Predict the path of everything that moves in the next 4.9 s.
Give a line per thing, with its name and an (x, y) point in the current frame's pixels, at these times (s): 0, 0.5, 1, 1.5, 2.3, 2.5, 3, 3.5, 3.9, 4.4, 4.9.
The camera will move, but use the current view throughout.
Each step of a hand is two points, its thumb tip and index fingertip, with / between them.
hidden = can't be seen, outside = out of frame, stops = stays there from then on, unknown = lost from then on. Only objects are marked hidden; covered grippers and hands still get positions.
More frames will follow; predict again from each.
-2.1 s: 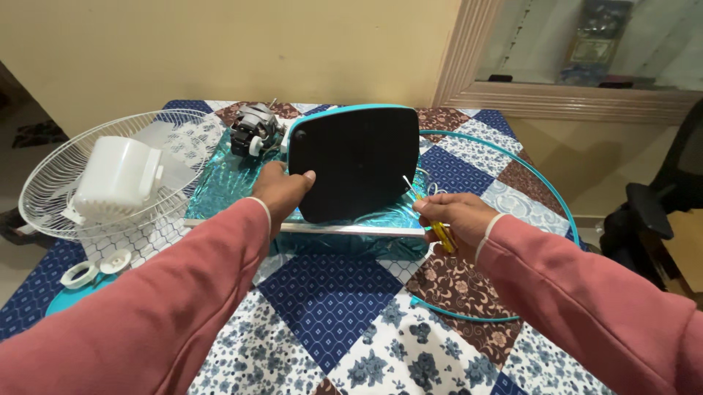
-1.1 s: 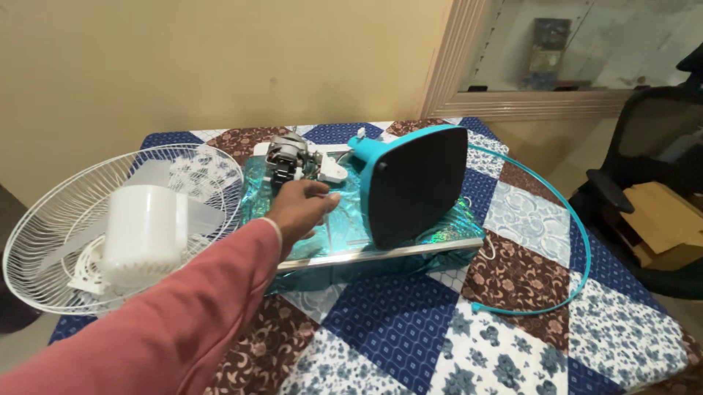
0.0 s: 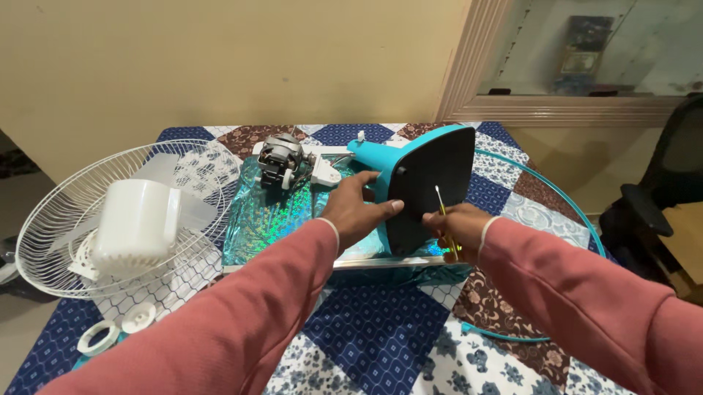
teal fan base with stand: (423, 187) (451, 188) (457, 195) (460, 194) (471, 202) (468, 199) (443, 180) (459, 164) (460, 163) (453, 155) (445, 132)
yellow screwdriver: (447, 225) (469, 226) (504, 268) (518, 295) (528, 304) stops
fan motor with white bracket: (282, 161) (282, 161) (282, 161) (282, 161) (282, 161) (282, 161) (282, 161) (283, 157) (290, 159) (283, 164) (279, 175)
left hand: (401, 204)/(386, 181) (430, 195)/(404, 192) (426, 210)/(395, 198) (416, 244)/(395, 224) (434, 243)/(410, 219) (448, 243)/(423, 217) (406, 249)/(404, 231) (268, 194)/(262, 140) (285, 193)/(264, 155) (282, 199)/(255, 161) (287, 212)/(249, 178)
right hand: (422, 217)/(428, 229) (433, 210)/(437, 218) (496, 274)/(489, 252) (528, 308)/(520, 290) (497, 251)/(509, 228) (454, 226)/(483, 192) (412, 214)/(467, 175) (461, 204)/(485, 194) (469, 217)/(495, 210) (465, 203)/(491, 188) (464, 187)/(473, 165)

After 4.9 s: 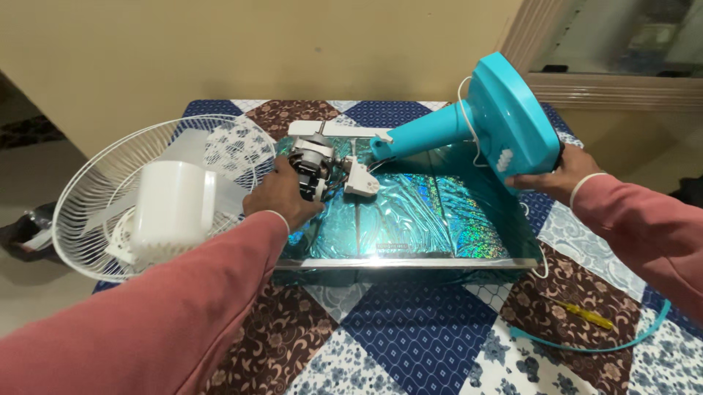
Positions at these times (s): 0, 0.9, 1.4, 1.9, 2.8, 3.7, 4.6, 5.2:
teal fan base with stand: (500, 121) (488, 117) (477, 119) stops
left hand: (320, 208)/(280, 169) (308, 255)/(297, 228) (256, 290)/(260, 278) (107, 344)/(121, 322) (113, 373)/(126, 358) (127, 380)/(143, 370) (135, 385)/(137, 378) (141, 376)/(145, 366)
right hand: (516, 184)/(526, 157) (511, 186)/(514, 139) (540, 186)/(553, 152) (311, 297)/(299, 256) outside/(241, 365) (173, 385)/(170, 363) (161, 376)/(172, 364) (164, 369)/(177, 356)

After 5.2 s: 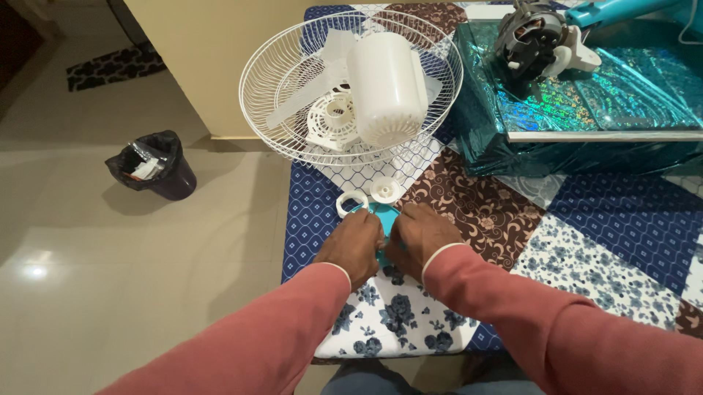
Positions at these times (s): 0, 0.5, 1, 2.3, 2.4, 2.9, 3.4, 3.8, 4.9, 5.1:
left hand: (370, 251)/(375, 242) (388, 231)/(383, 233) (420, 225)/(416, 227) (636, 171)/(625, 179) (654, 168)/(641, 177) (694, 167)/(676, 172) outside outside (630, 41)/(618, 55) (627, 41)/(613, 53)
right hand: (391, 245)/(401, 234) (417, 219)/(425, 220) (426, 227)/(421, 217) (626, 167)/(611, 165) (637, 167)/(619, 165) (680, 166)/(649, 161) outside/(693, 125) outside/(689, 82) (638, 55)/(616, 46) (631, 52)/(611, 44)

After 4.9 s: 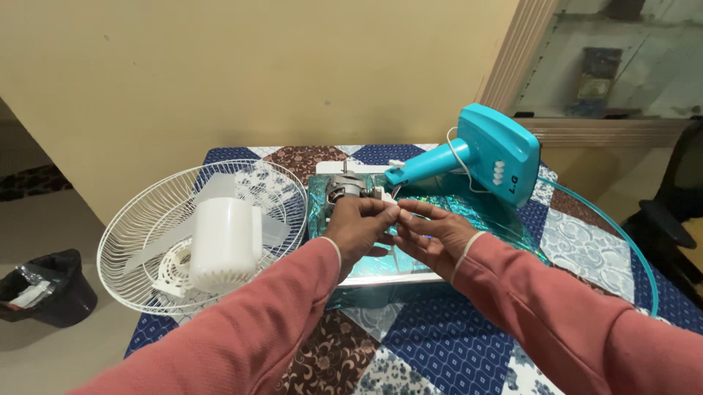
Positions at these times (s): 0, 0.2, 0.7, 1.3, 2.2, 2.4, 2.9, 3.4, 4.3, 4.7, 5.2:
small metal screw: hidden hidden hidden hidden hidden hidden hidden hidden (225, 388) (252, 354) (295, 302)
left hand: (396, 207)/(399, 213) (393, 207)/(395, 211) (372, 200)/(372, 198) (338, 246)/(335, 230) (181, 298)/(188, 289) (171, 310)/(180, 296) (192, 356)/(199, 340) outside/(200, 389) outside/(206, 388) (231, 374)/(233, 362) (287, 319)/(287, 304)
right hand: (407, 215)/(402, 204) (402, 213)/(397, 202) (383, 195)/(368, 192) (342, 224)/(333, 221) (243, 335)/(239, 334) (240, 363)/(243, 354) (255, 384)/(245, 356) (229, 393)/(219, 377) (238, 370)/(230, 360) (266, 335)/(265, 330) (310, 301)/(308, 289)

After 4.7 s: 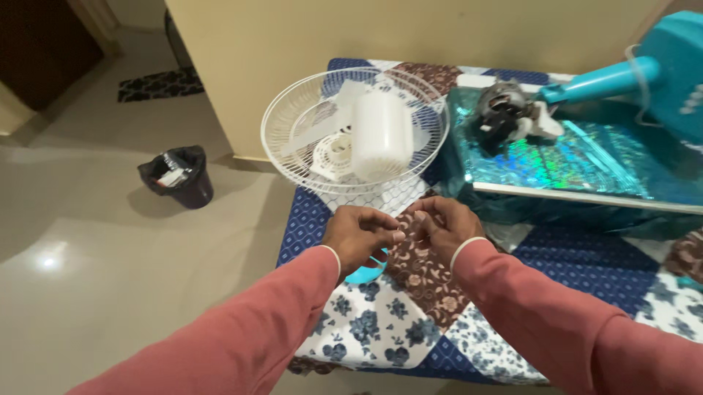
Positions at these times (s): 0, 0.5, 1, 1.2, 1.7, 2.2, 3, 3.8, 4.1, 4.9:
fan motor with white bracket: (502, 112) (502, 112) (502, 112) (502, 112) (502, 112) (502, 112) (502, 112) (505, 114) (498, 115) (486, 118)
small metal screw: (418, 226) (486, 178) (667, 188) outside outside outside (591, 132) hidden hidden hidden
left hand: (399, 238)/(396, 232) (483, 191)/(478, 180) (670, 204)/(663, 186) outside outside outside (602, 136)/(589, 138) (497, 110)/(489, 114) (505, 136)/(496, 139) (489, 107)/(491, 111)
right hand: (419, 219)/(415, 215) (496, 183)/(487, 175) (668, 189)/(655, 180) outside outside outside (594, 136)/(580, 146) (536, 142)/(523, 139) (527, 139)/(515, 132) (529, 124)/(518, 113)

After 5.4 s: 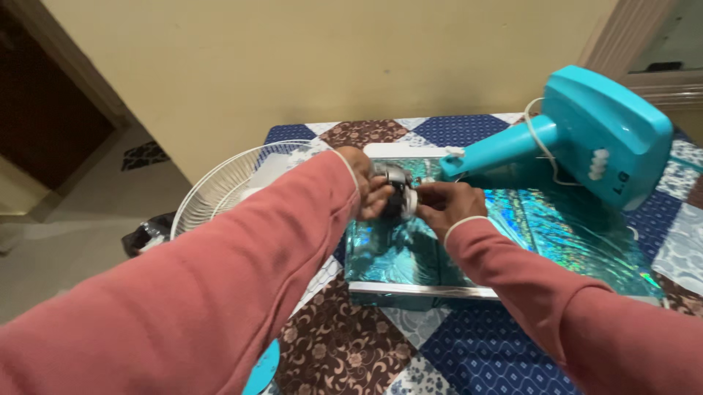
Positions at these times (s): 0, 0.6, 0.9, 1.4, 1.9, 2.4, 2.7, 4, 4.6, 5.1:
fan motor with white bracket: (392, 194) (387, 197) (389, 196) (391, 182) (376, 186) (376, 186) (376, 186) (380, 187) (380, 185) (382, 193)
left hand: (374, 174)/(383, 176) (354, 209)/(357, 206) (370, 204)/(372, 207) (413, 199)/(410, 201) (458, 194)/(453, 205) (463, 203)/(464, 215) (458, 213)/(459, 216) (404, 206)/(353, 218) (410, 202)/(371, 200) (407, 201)/(397, 205)
right hand: (412, 207)/(415, 189) (419, 198)/(420, 185) (423, 212)/(420, 193) (425, 216)/(419, 193) (464, 203)/(460, 198) (470, 216)/(468, 212) (468, 219)/(466, 213) (493, 235)/(492, 226) (441, 222)/(442, 186) (427, 192)/(430, 168)

